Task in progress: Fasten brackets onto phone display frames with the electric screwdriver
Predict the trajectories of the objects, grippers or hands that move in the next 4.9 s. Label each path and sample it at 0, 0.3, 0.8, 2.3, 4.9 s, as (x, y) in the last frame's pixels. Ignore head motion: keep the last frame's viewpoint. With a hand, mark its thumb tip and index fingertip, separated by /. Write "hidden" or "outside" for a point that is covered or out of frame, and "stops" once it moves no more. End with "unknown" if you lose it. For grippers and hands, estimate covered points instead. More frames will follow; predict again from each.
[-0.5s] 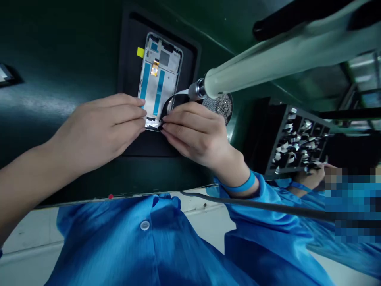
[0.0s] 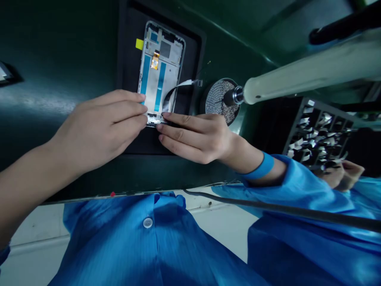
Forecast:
left hand: (146, 124)/(150, 120) (137, 142)/(148, 129) (139, 143)/(152, 130) (162, 165)/(170, 138) unknown

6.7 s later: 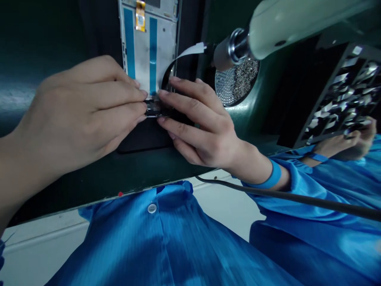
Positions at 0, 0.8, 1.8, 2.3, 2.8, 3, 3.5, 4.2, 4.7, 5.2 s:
left hand: (137, 124)/(148, 96) (146, 111)/(151, 109) (134, 125)/(147, 111) (156, 159)/(164, 131) (173, 159)/(173, 126) (173, 156)/(173, 125) (172, 155)/(174, 126) (173, 155)/(173, 127) stops
right hand: (169, 138)/(151, 124) (165, 137)/(143, 118) (162, 111)/(154, 118) (176, 122)/(153, 115) unknown

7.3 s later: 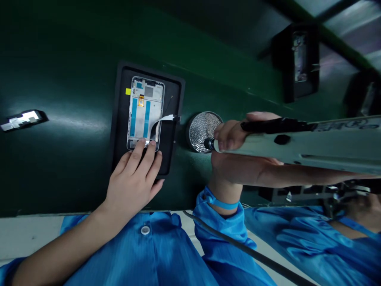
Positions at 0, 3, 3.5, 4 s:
white electric screwdriver: (295, 145) (290, 125) (270, 113) (253, 103)
right hand: (376, 175)/(250, 114) outside/(220, 129) unknown

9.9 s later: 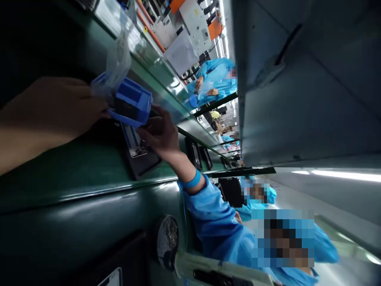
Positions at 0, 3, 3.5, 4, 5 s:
small blue plastic bin: (125, 99) (177, 102) (181, 101) stops
clear plastic bag of parts: (117, 64) hidden hidden (94, 32) (126, 41)
right hand: (135, 133)/(149, 102) (177, 111)/(176, 110) (170, 114)/(170, 112) (158, 124)/(157, 119) (174, 141)/(175, 132)

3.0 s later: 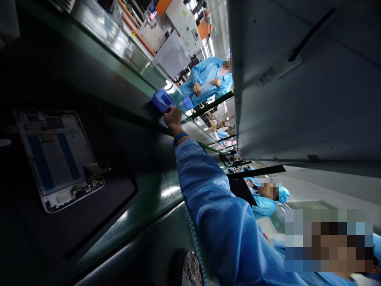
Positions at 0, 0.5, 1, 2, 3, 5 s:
clear plastic bag of parts: hidden hidden outside outside (242, 195) hidden
right hand: (166, 113)/(164, 112) (158, 117)/(158, 114) (137, 132)/(137, 126) (159, 154)/(161, 140) (250, 201)/(236, 192) unknown

